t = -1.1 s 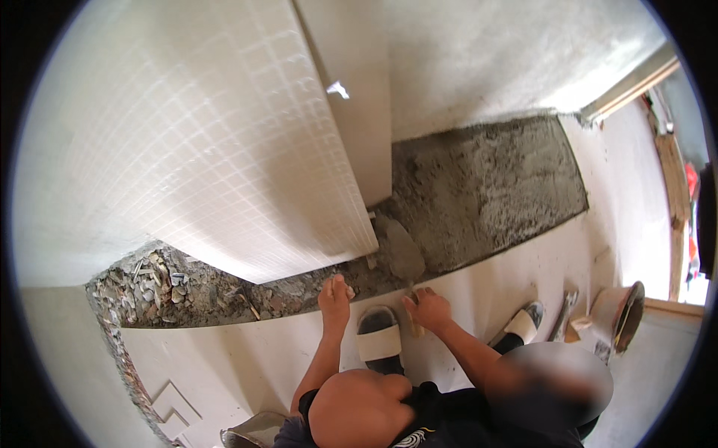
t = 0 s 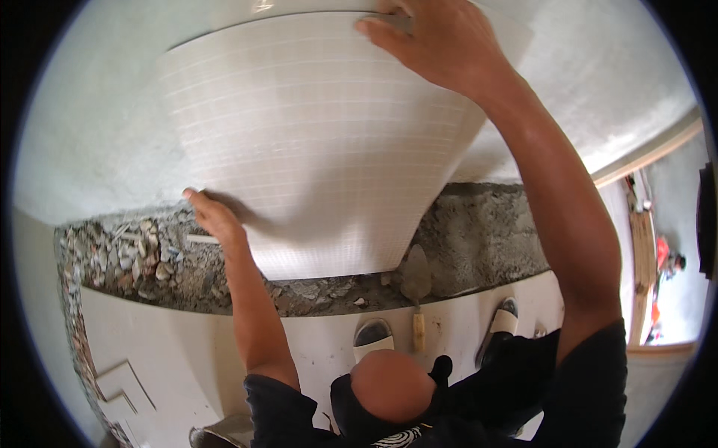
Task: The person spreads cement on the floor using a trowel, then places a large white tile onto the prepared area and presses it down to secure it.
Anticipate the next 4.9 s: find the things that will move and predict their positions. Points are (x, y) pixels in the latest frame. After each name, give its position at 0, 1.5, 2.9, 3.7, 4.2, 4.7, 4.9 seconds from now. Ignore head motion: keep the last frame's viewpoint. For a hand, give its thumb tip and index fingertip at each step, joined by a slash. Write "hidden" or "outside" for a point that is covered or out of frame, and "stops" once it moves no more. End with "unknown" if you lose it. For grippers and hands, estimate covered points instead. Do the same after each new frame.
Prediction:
large white tile: (320, 157) (483, 216) (463, 247) (471, 237) (488, 260) (478, 249) (475, 242)
left hand: (184, 193)/(207, 194) (527, 164)/(494, 154) (529, 208)/(508, 191) (554, 193)/(540, 194) (470, 236)/(461, 246) (448, 232)/(433, 243) (444, 226)/(427, 238)
right hand: (376, 21)/(401, 8) (652, 287)/(649, 276) (581, 261)/(569, 267) (556, 275)/(546, 286) (571, 276)/(565, 288) (560, 243)/(556, 255) (558, 239)/(554, 251)

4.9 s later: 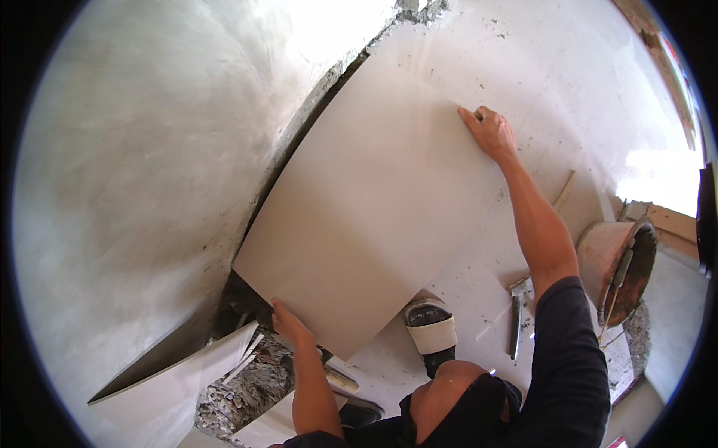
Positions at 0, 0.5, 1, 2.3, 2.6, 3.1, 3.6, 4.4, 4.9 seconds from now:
large white tile: (365, 202) (364, 198) (361, 204) (365, 194) (369, 198) (368, 198) (358, 215) (354, 206) (354, 206)
left hand: (273, 299)/(284, 302) (275, 296)/(286, 298) (278, 296)/(291, 300) (268, 288)/(277, 294) (270, 288)/(275, 294) (272, 287)/(282, 297) (290, 294)/(293, 305) (383, 303)/(351, 283) (386, 291)/(368, 280)
right hand: (462, 110)/(476, 126) (456, 105)/(469, 118) (462, 107)/(470, 107) (446, 197)/(479, 177) (485, 147)/(501, 135) (487, 153)/(493, 142) (456, 156)/(474, 136) (549, 236)/(553, 226) (389, 278)/(380, 271)

